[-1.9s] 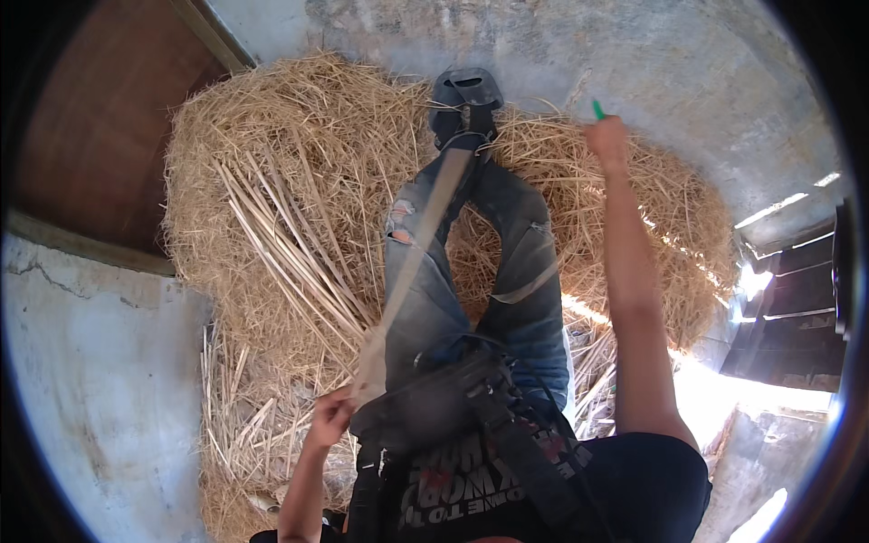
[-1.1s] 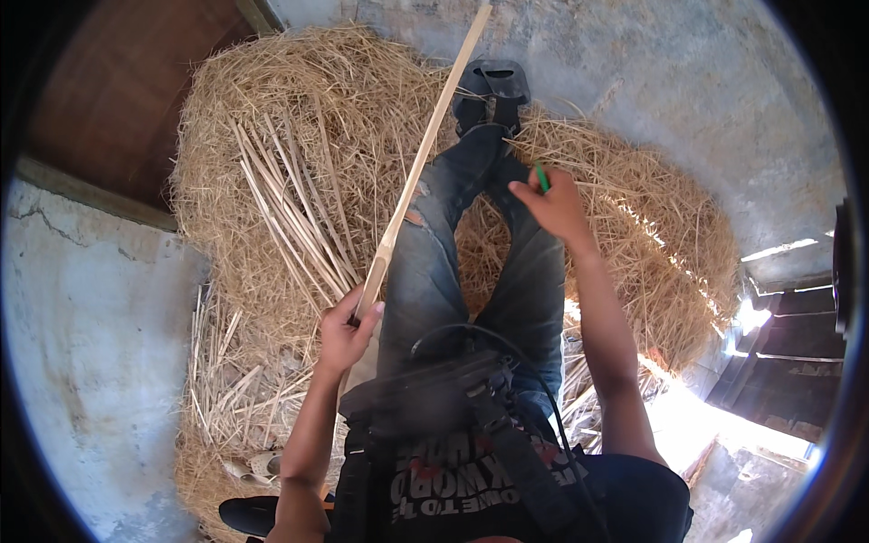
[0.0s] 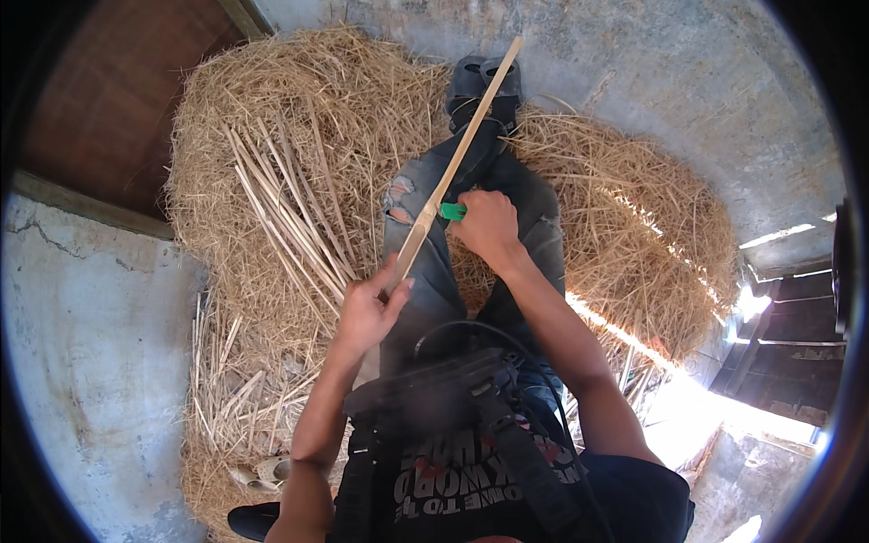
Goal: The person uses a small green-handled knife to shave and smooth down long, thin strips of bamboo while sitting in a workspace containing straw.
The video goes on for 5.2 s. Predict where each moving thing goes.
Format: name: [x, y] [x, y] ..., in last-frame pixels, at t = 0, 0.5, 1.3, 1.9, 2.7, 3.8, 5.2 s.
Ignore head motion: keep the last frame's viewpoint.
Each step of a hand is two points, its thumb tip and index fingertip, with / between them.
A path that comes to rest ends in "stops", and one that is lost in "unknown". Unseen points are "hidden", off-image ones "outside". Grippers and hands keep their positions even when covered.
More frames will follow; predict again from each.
long bamboo strip: [428, 214] [438, 234] [399, 236] [431, 224] [395, 312] [422, 253] [361, 300]
green-handled knife: [455, 212] [538, 128] [542, 160] [453, 218] [632, 121] [472, 251] [601, 125]
left hand: [407, 286]/[393, 259] [407, 300]/[400, 268] [378, 296]/[397, 283] [405, 287]/[419, 272] [359, 356]/[376, 345] [403, 309]/[412, 291] [356, 348]/[356, 328]
right hand: [461, 221]/[463, 210] [528, 135]/[536, 132] [526, 169]/[535, 167] [469, 225]/[468, 218] [619, 137]/[622, 139] [476, 255]/[454, 196] [587, 131]/[589, 135]

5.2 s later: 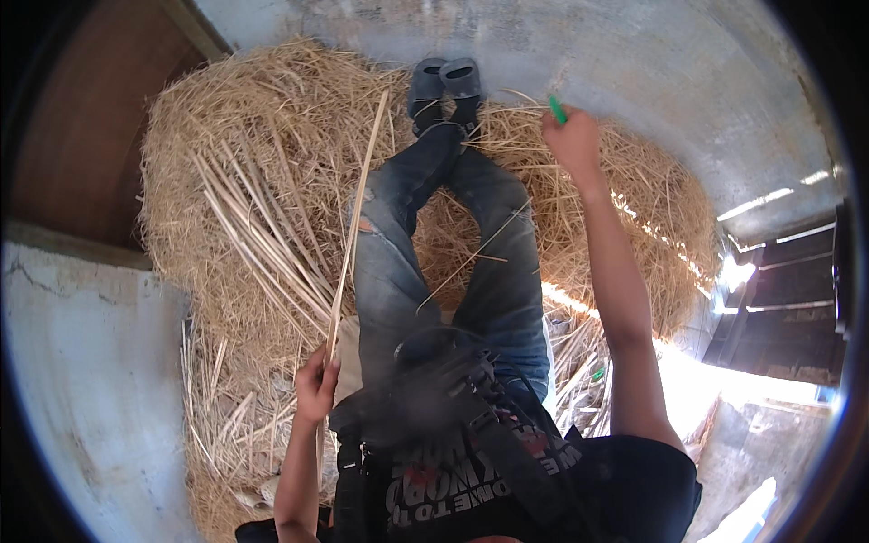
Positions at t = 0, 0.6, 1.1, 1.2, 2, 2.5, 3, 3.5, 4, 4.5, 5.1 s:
long bamboo strip: [335, 312] [355, 269] [377, 284] [384, 292] [356, 297] [384, 249] [384, 255] [371, 259] [383, 283] [349, 292] [208, 223]
green-handled knife: [558, 111] [394, 218] [431, 173] [460, 147] [562, 117] [473, 150] [438, 184] [400, 243] [424, 197] [536, 138] [426, 203]
left hand: [336, 360]/[334, 341] [358, 329]/[361, 306] [370, 340]/[368, 320] [372, 346]/[370, 323] [343, 353]/[330, 330] [364, 310]/[354, 289] [373, 298]/[362, 268] [375, 279]/[369, 260] [386, 305]/[380, 281] [342, 311]/[334, 287] [212, 190]/[225, 158]
right hand: [545, 119]/[547, 122] [408, 223]/[406, 213] [442, 180]/[446, 177] [464, 160]/[469, 155] [541, 122]/[548, 130] [435, 159]/[436, 163] [404, 199]/[405, 207] [391, 245]/[406, 248] [433, 196]/[441, 205] [521, 141]/[529, 149] [391, 211]/[393, 204]

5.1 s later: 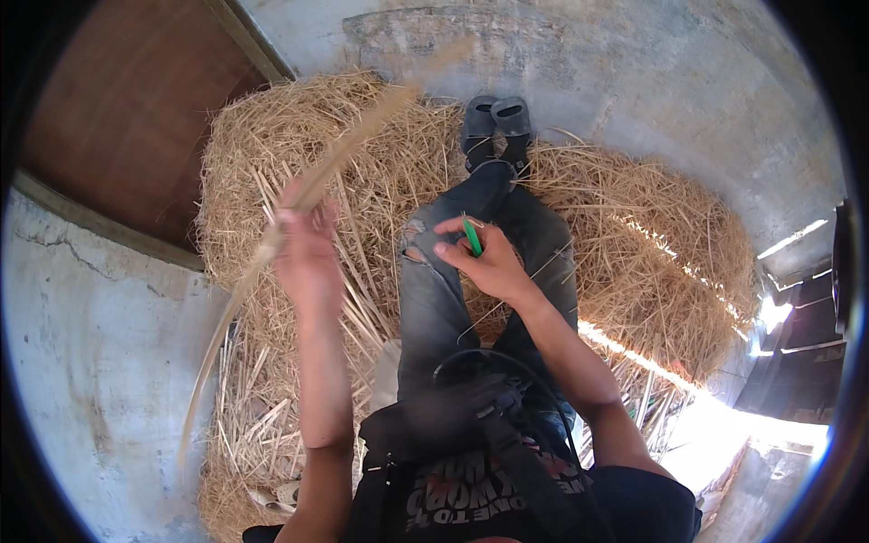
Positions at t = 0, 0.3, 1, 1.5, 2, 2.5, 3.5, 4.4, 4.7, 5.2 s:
long bamboo strip: [274, 238] [393, 256] [461, 241] [472, 218] [475, 188] [460, 192] [466, 186] [462, 192] [464, 191] [470, 198]
green-handled knife: [474, 239] [508, 202] [541, 163] [517, 233] [480, 220] [468, 203] [474, 212] [472, 204] [475, 210] [478, 209]
left hand: [281, 210]/[293, 182] [420, 242]/[436, 225] [424, 298]/[427, 283] [429, 293]/[441, 307] [444, 265]/[461, 275] [445, 267]/[456, 268] [445, 272]/[449, 259] [440, 265]/[457, 262] [444, 275]/[448, 258] [453, 283]/[465, 277]
right hand: [442, 244]/[444, 237] [481, 191]/[467, 205] [515, 154]/[511, 175] [505, 243]/[505, 239] [488, 236]/[496, 232] [488, 207]/[491, 203] [493, 225]/[497, 220] [470, 231]/[474, 233] [495, 220]/[494, 214] [482, 221]/[484, 215]

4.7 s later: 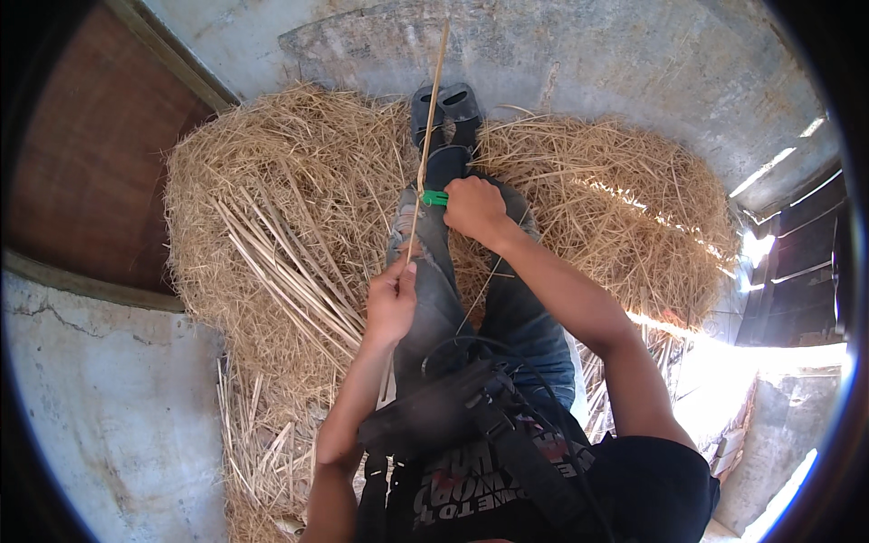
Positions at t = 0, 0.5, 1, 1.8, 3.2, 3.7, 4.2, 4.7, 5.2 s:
long bamboo strip: [421, 181] [428, 186] [416, 170] [430, 176] [429, 196] [455, 188] [454, 190] stops
green-handled knife: [436, 198] [439, 197] [441, 193] [445, 192] [456, 213] [467, 200] [464, 205] stops
left hand: [415, 267]/[417, 249] [425, 273]/[437, 265] [407, 265]/[422, 258] [407, 278]/[396, 253] [411, 269]/[420, 267] [431, 267]/[432, 256] [440, 267]/[453, 271] [433, 272]/[438, 267] [448, 277]/[454, 277]
right hand: [457, 204]/[456, 198] [445, 207]/[446, 201] [423, 230]/[443, 221] [426, 196]/[436, 203] [453, 229]/[466, 226] [477, 213]/[488, 204] [457, 228]/[462, 234] [479, 222]/[486, 219] [478, 231]/[482, 231]

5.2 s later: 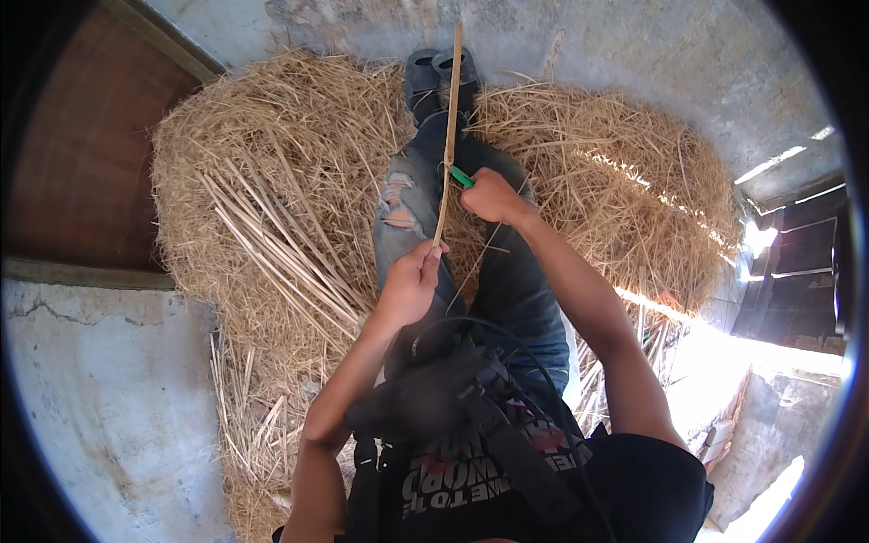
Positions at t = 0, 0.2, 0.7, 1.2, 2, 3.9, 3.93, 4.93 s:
long bamboo strip: [448, 163] [453, 157] [446, 140] [463, 150] [417, 190] [386, 243] [385, 242] [398, 318]
green-handled knife: [462, 178] [465, 180] [494, 157] [524, 96] [469, 164] [510, 103] [512, 101] [444, 233]
left hand: [437, 250]/[444, 250] [438, 245]/[453, 252] [425, 240]/[432, 230] [414, 247]/[412, 228] [425, 225]/[421, 206] [391, 255]/[385, 227] [390, 257]/[385, 229] [414, 244]/[417, 256]
right hand: [472, 201]/[475, 201] [463, 219]/[476, 210] [474, 184]/[485, 179] [489, 95]/[480, 106] [433, 180]/[436, 180] [476, 104]/[469, 119] [478, 100]/[471, 117] [445, 248]/[453, 242]

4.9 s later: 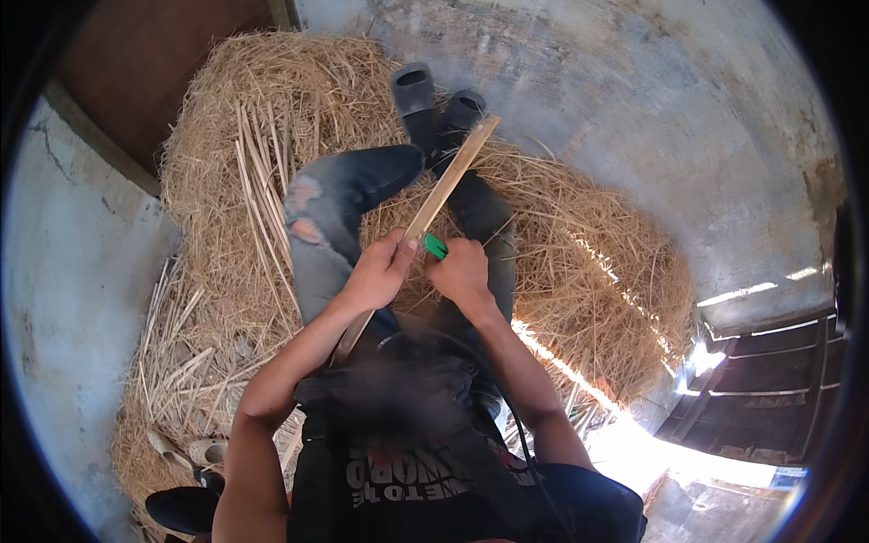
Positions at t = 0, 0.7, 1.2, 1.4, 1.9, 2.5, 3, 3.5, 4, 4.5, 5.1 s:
long bamboo strip: [373, 301] [384, 283] [293, 240] [335, 204] [375, 195] [363, 210] [362, 247] [358, 205] [355, 216] [356, 208] [348, 209]
green-handled knife: [436, 247] [625, 124] [578, 53] [481, 80] [462, 124] [436, 139] [559, 70] [425, 132] [415, 136] [518, 96] [472, 99]
left hand: [414, 242]/[410, 254] [386, 287]/[386, 298] [342, 108]/[356, 132] [389, 79]/[401, 97] [424, 116]/[429, 136] [408, 130]/[412, 147] [430, 177]/[425, 196] [383, 122]/[398, 146] [387, 131]/[404, 155] [400, 136]/[416, 165] [393, 128]/[405, 155]
right hand: [432, 260]/[440, 258] [602, 128]/[602, 138] [536, 73]/[566, 85] [465, 95]/[483, 100] [456, 135]/[467, 141] [442, 150]/[448, 151] [544, 79]/[544, 89] [432, 135]/[444, 140] [436, 140]/[447, 144] [505, 100]/[514, 110] [454, 99]/[462, 109]

